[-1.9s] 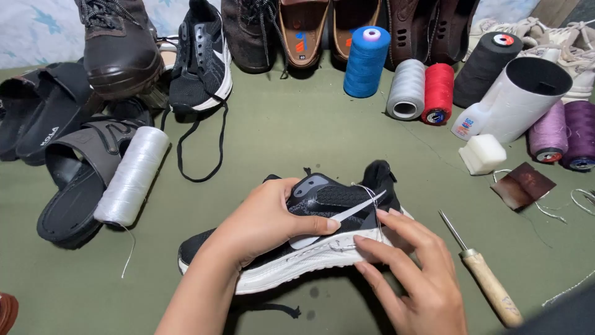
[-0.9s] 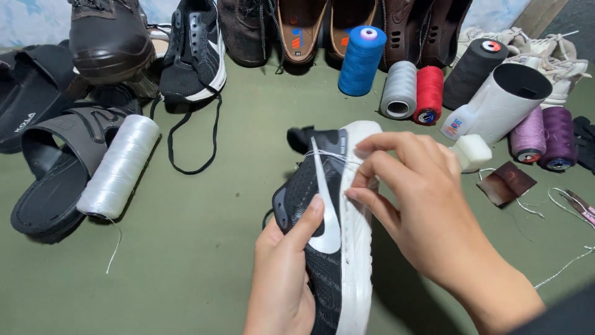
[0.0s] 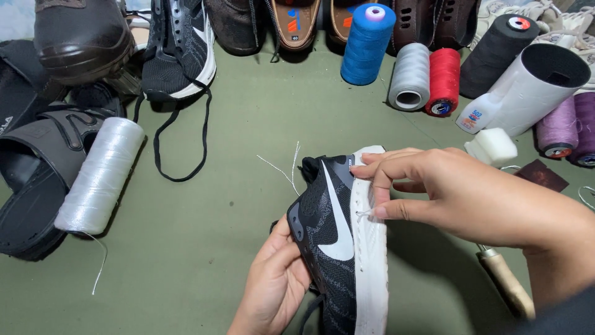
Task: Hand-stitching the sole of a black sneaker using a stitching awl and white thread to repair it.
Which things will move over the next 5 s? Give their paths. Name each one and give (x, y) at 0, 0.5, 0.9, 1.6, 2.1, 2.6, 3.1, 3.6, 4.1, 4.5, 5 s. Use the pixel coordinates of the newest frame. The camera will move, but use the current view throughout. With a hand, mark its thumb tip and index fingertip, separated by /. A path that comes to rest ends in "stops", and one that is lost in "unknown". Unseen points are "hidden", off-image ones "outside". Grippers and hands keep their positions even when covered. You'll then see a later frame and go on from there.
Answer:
black sneaker with white sole: (342, 240) (348, 246) (353, 245) (354, 246) (353, 247) (353, 246) (353, 246) (355, 246) (353, 247) (351, 254) (350, 263)
white stitching thread: (290, 180) (294, 182) (297, 183) (296, 185) (296, 185) (297, 185) (296, 184) (297, 184) (296, 184) (295, 187) (294, 192)
left hand: (310, 241)/(315, 200) (339, 242)/(335, 201) (348, 238)/(353, 219) (345, 237)/(354, 223) (347, 237)/(356, 222) (346, 234)/(355, 220) (347, 232)/(357, 217) (344, 234)/(354, 220) (346, 235)/(355, 221) (319, 239)/(320, 241) (310, 235)/(330, 223)
right hand: (379, 211)/(389, 222) (371, 202)/(382, 213) (366, 198)/(391, 208) (366, 198)/(385, 206) (364, 196)/(379, 204) (363, 201)/(380, 203) (366, 197)/(379, 203) (369, 193)/(385, 198) (366, 191)/(380, 199) (366, 195)/(380, 201) (364, 200)/(378, 207)

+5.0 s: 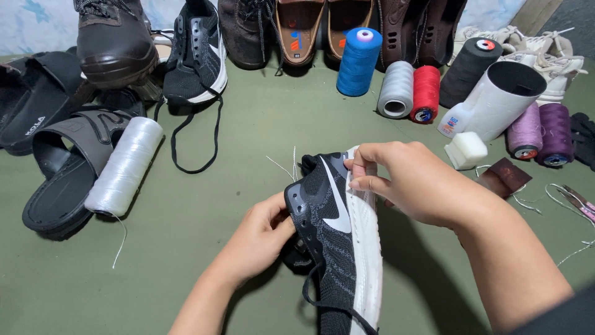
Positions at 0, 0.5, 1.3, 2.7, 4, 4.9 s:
black sneaker with white sole: (339, 237) (336, 234) (342, 233) (295, 194) (291, 198) (293, 225)
white stitching thread: (293, 177) (255, 202) (251, 241) (219, 193) (224, 204) (206, 202)
left hand: (306, 213)/(323, 204) (236, 194)/(236, 193) (283, 285)/(291, 281) (302, 237)/(283, 224) (294, 222)/(294, 208) (290, 240)/(261, 221)
right hand: (352, 184)/(363, 189) (351, 183)/(361, 194) (357, 188)/(373, 196) (392, 267)/(390, 243) (386, 264)/(382, 240) (420, 265)/(408, 253)

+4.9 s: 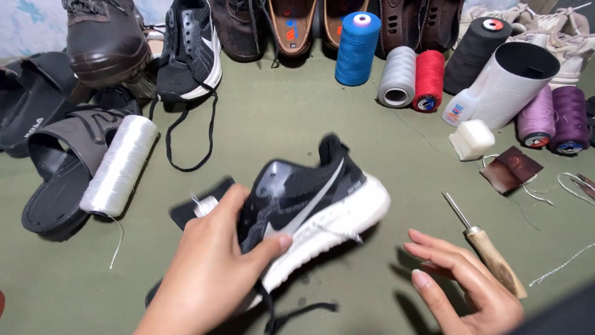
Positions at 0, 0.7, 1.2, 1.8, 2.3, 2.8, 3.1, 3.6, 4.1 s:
black sneaker with white sole: (288, 223) (289, 227) (295, 232) (294, 231) (291, 236) (289, 234) (290, 233) (290, 236) (290, 240)
white stitching thread: (198, 202) hidden hidden (231, 190) stops
left hand: (285, 239)/(256, 219) (306, 231)/(306, 197) (302, 228)/(312, 206) (304, 227)/(312, 203) (309, 241)/(313, 222) (307, 235)/(308, 222) (307, 234)/(305, 222) (311, 238)/(312, 223) (312, 244)/(316, 226)
right hand: (421, 264)/(408, 251) (339, 246)/(344, 222) (338, 241)/(343, 232) (343, 234)/(349, 237) (344, 235)/(351, 242) (336, 242)/(345, 240) (331, 238)/(347, 242) (344, 228)/(357, 239) (353, 224)/(364, 238)

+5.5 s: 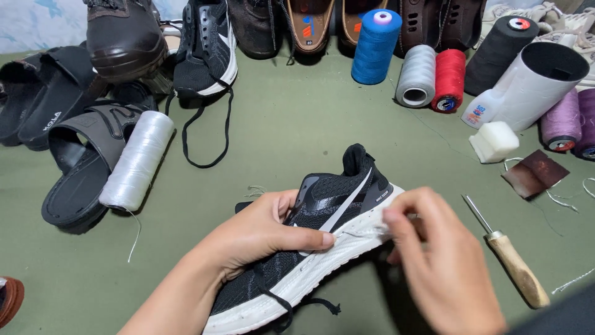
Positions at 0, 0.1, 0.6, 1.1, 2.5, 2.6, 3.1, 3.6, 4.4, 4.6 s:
black sneaker with white sole: (311, 240) (311, 239) (313, 236) (315, 241) (319, 243) (319, 244) (320, 246) (333, 254) (334, 218) (332, 174)
wooden-handled stitching awl: (509, 256) (508, 254) (507, 249) (432, 281) (419, 283) (410, 280) (382, 264) (384, 277) (420, 282) (409, 236)
white stitching thread: (255, 191) (257, 189) (262, 189) (260, 189) (261, 190) (262, 191) (261, 192) (276, 204) (295, 181) (303, 143)
left hand: (333, 241)/(335, 223) (330, 240)/(329, 224) (331, 240)/(329, 223) (333, 244)/(338, 223) (338, 249)/(340, 231) (339, 249)/(339, 233) (339, 252)/(333, 238) (347, 270)/(338, 252) (362, 240)/(348, 238) (349, 200)/(349, 203)
right hand: (392, 210)/(391, 224) (454, 215)/(448, 217) (506, 251)/(511, 231) (427, 283)/(421, 260) (421, 279)/(409, 263) (421, 266)/(403, 261) (420, 275)/(393, 273) (405, 280)/(399, 316) (414, 277)/(407, 265) (400, 239)/(401, 224)

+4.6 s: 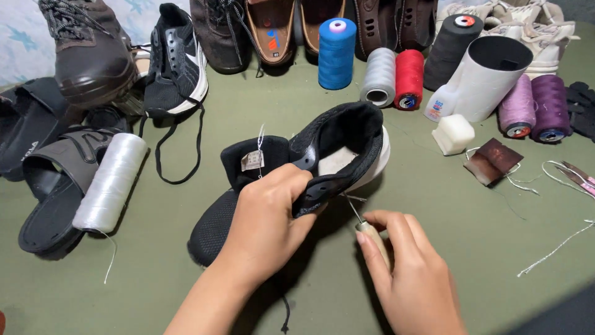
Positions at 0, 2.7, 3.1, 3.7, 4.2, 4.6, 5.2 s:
black sneaker with white sole: (293, 181) (277, 207) (277, 207) (294, 193) (299, 200) (293, 200) (288, 199)
white stitching thread: (260, 154) (265, 181) (265, 181) hidden hidden hidden (291, 154)
right hand: (365, 239)/(367, 224) (354, 233)/(359, 216) (357, 229)/(361, 211) (359, 231)/(363, 209) (357, 233)/(359, 219) (359, 235)/(359, 222) (358, 241)/(357, 226)

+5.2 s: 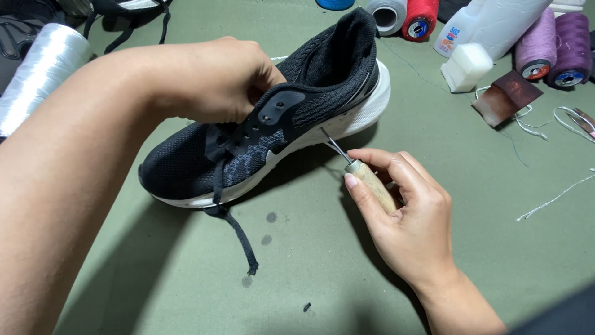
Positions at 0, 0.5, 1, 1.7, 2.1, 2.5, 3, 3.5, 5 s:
black sneaker with white sole: (270, 126) (283, 133) (289, 136) (289, 134) (301, 121) (301, 121) (301, 123) (302, 134) (283, 160)
wooden-handled stitching awl: (364, 177) (365, 178) (362, 180) (361, 179) (381, 168) (374, 164) (374, 165) (373, 168) (343, 165)
white stitching thread: (277, 59) (282, 66) (287, 73) (288, 74) (285, 51) (279, 48) (270, 45) (257, 51) (248, 106)
left hand: (250, 121)/(259, 127) (272, 115)/(291, 132) (271, 119)/(300, 135) (291, 124)/(316, 133) (283, 109)/(307, 123) (268, 119)/(293, 121) (265, 122)/(294, 128) (288, 121)/(279, 128) (281, 151)/(280, 154)
right hand: (351, 177)/(352, 160) (355, 179)/(352, 164) (346, 187)/(355, 169) (348, 184)/(356, 171) (365, 169)/(377, 141) (366, 170)/(367, 134) (366, 170)/(366, 136) (363, 173)/(363, 140) (346, 177)/(337, 153)

